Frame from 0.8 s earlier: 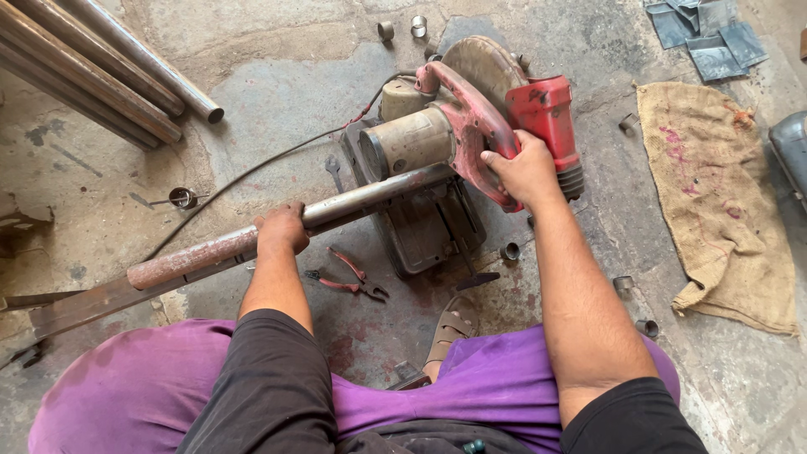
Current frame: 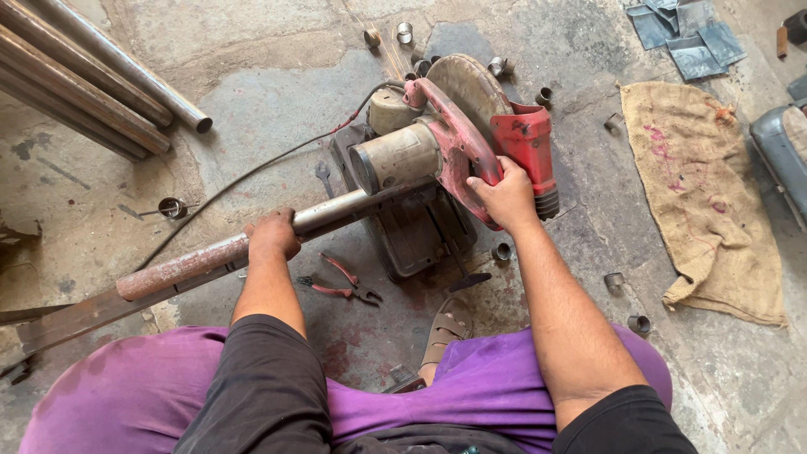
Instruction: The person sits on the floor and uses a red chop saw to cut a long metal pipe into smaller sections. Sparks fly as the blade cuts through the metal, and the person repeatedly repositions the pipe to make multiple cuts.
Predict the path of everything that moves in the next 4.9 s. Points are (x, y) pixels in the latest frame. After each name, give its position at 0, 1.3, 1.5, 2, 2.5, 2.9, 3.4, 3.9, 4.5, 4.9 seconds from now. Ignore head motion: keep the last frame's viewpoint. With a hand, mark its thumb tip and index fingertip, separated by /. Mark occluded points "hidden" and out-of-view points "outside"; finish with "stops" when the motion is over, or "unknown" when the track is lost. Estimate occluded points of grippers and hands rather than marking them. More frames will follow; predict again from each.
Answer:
red chop saw: (454, 141) (455, 143) (456, 143) (456, 144) (455, 147) (455, 149) (456, 152) (452, 144) (458, 88) (459, 89)
long metal pipe with rusty end: (280, 235) (281, 233) (281, 233) (282, 232) (281, 232) (281, 232) (281, 233) (281, 231) (295, 224) (293, 226)
right hand: (470, 180)/(483, 168) (471, 183)/(484, 169) (471, 183)/(483, 170) (470, 185)/(483, 174) (470, 187)/(483, 176) (470, 188)/(483, 177) (469, 192)/(482, 182) (468, 182)/(485, 166) (460, 72)/(472, 75) (508, 70)/(517, 59)

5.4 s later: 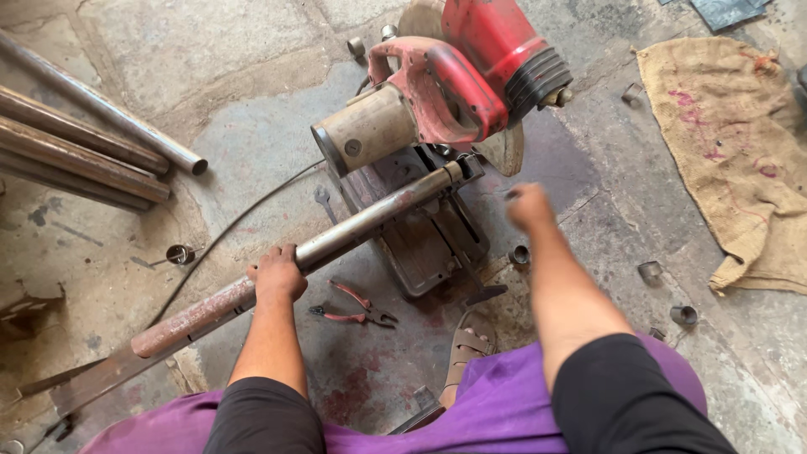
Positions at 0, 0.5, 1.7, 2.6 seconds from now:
red chop saw: (435, 103) (435, 103) (403, 65) (404, 53)
long metal pipe with rusty end: (298, 260) (294, 263) (278, 267) (320, 221)
left hand: (294, 276)/(291, 245) (296, 280)/(291, 249) (289, 279)/(285, 248) (339, 235)/(330, 203)
right hand: (513, 201)/(506, 192) (495, 184)/(515, 150) outside outside

